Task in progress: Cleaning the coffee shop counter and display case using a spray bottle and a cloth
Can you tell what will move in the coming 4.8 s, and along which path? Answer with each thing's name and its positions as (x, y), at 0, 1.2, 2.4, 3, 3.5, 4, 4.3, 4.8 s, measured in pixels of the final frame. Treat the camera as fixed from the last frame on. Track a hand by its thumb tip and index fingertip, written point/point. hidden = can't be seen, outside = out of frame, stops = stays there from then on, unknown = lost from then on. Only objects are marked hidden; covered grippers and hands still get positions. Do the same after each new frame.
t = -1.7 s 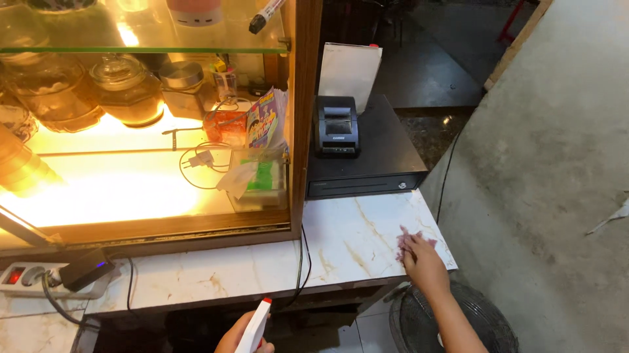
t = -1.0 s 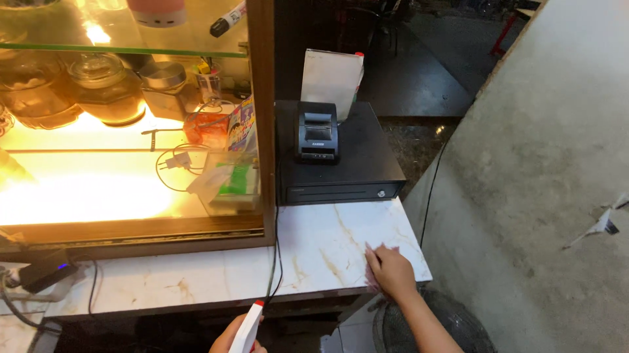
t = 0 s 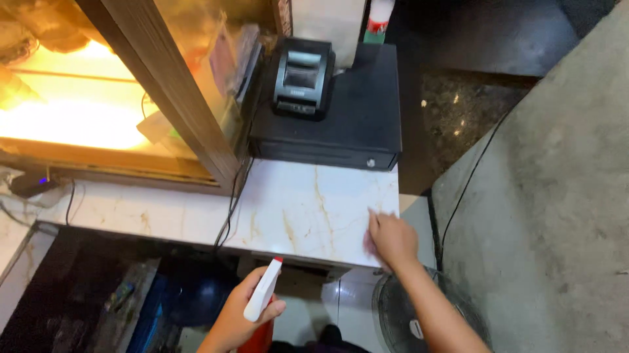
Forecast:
orange spray bottle with white trigger head: (261, 304) (155, 328) (204, 284) (260, 283) (259, 290) (244, 290) (234, 286) (230, 287)
purple-pink cleaning cloth: (371, 240) (284, 217) (321, 236) (347, 251) (346, 234) (329, 223) (337, 229) (340, 227)
left hand: (285, 305)/(281, 272) (182, 314)/(181, 290) (223, 295)/(224, 267) (281, 294)/(278, 264) (281, 300)/(277, 273) (266, 299)/(263, 270) (255, 296)/(254, 270) (251, 297)/(250, 271)
right hand: (368, 215)/(375, 231) (283, 202)/(291, 211) (321, 211)/(329, 219) (346, 226)/(349, 241) (337, 233)/(338, 234) (324, 228)/(335, 211) (321, 256)/(340, 222) (317, 248)/(344, 217)

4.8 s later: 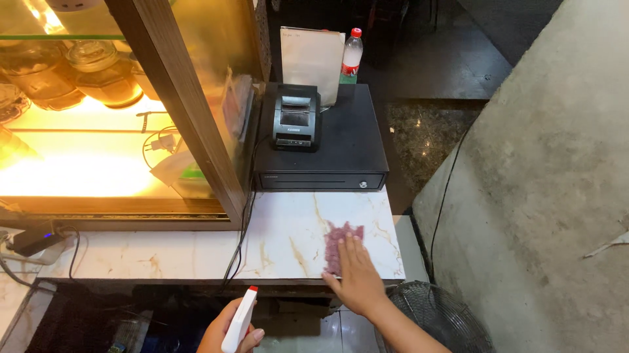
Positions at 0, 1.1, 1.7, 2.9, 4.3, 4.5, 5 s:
orange spray bottle with white trigger head: (240, 324) (272, 329) (287, 329) (255, 303) (234, 306) (256, 310) (308, 335)
purple-pink cleaning cloth: (340, 246) (367, 248) (367, 249) (375, 240) (279, 257) (337, 250) (285, 249)
left hand: (263, 330)/(258, 304) (296, 338)/(286, 306) (310, 334)/(297, 304) (275, 317)/(277, 286) (256, 312)/(255, 283) (280, 309)/(275, 282) (330, 314)/(311, 291)
right hand: (322, 270)/(342, 237) (353, 276)/(368, 241) (352, 275)/(367, 240) (349, 259)/(375, 229) (269, 295)/(281, 253) (323, 292)/(334, 245) (301, 300)/(283, 247)

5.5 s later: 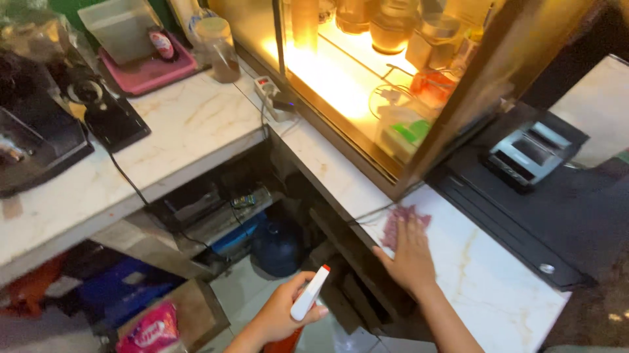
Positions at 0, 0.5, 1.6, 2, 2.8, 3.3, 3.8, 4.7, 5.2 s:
orange spray bottle with white trigger head: (300, 309) (206, 257) (249, 169) (283, 134) (299, 121) (267, 132) (252, 138) (260, 141) (269, 148)
purple-pink cleaning cloth: (401, 226) (396, 265) (336, 161) (353, 181) (363, 185) (361, 120) (391, 124) (369, 103) (384, 105)
left hand: (326, 311)/(322, 285) (228, 252)/(230, 233) (267, 165)/(267, 152) (302, 126)/(307, 120) (326, 103)/(320, 108) (287, 126)/(296, 119) (272, 133)/(280, 124) (273, 143)/(285, 135) (277, 160)/(285, 154)
right hand: (375, 248)/(401, 219) (408, 264)/(407, 256) (340, 153)/(337, 149) (362, 174)/(362, 169) (372, 178)/(377, 174) (357, 122)/(363, 117) (385, 131)/(400, 121) (345, 104)/(371, 97) (364, 99)/(393, 100)

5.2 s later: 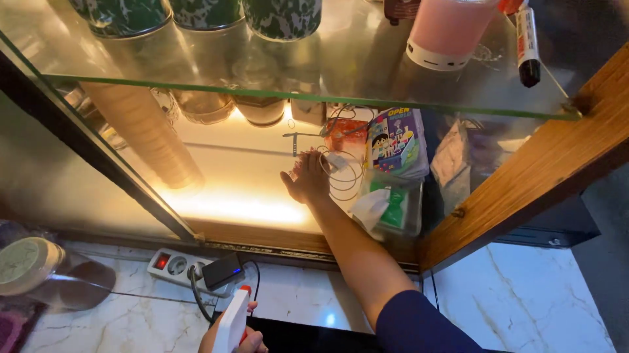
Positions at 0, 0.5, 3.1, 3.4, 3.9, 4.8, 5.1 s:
orange spray bottle with white trigger head: (232, 324) (237, 325) hidden (346, 317) (244, 335) outside outside
purple-pink cleaning cloth: (304, 166) (292, 173) (279, 203) (287, 199) (284, 186) (277, 179) (254, 189)
right hand: (282, 174)/(305, 154) (270, 184)/(295, 160) (253, 233)/(268, 196) (265, 221)/(276, 192) (258, 206)/(277, 178) (254, 200)/(265, 170) (235, 216)/(245, 180)

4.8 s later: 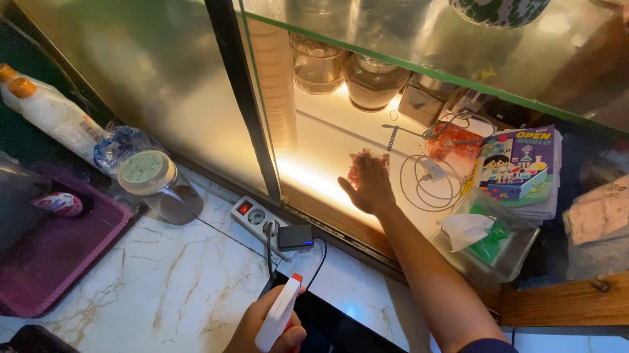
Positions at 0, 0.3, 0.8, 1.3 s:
purple-pink cleaning cloth: (365, 167) (339, 169) (349, 175) (355, 183)
right hand: (337, 180)/(354, 154) (314, 188)/(333, 157) (324, 190)/(338, 166) (332, 201)/(345, 172)

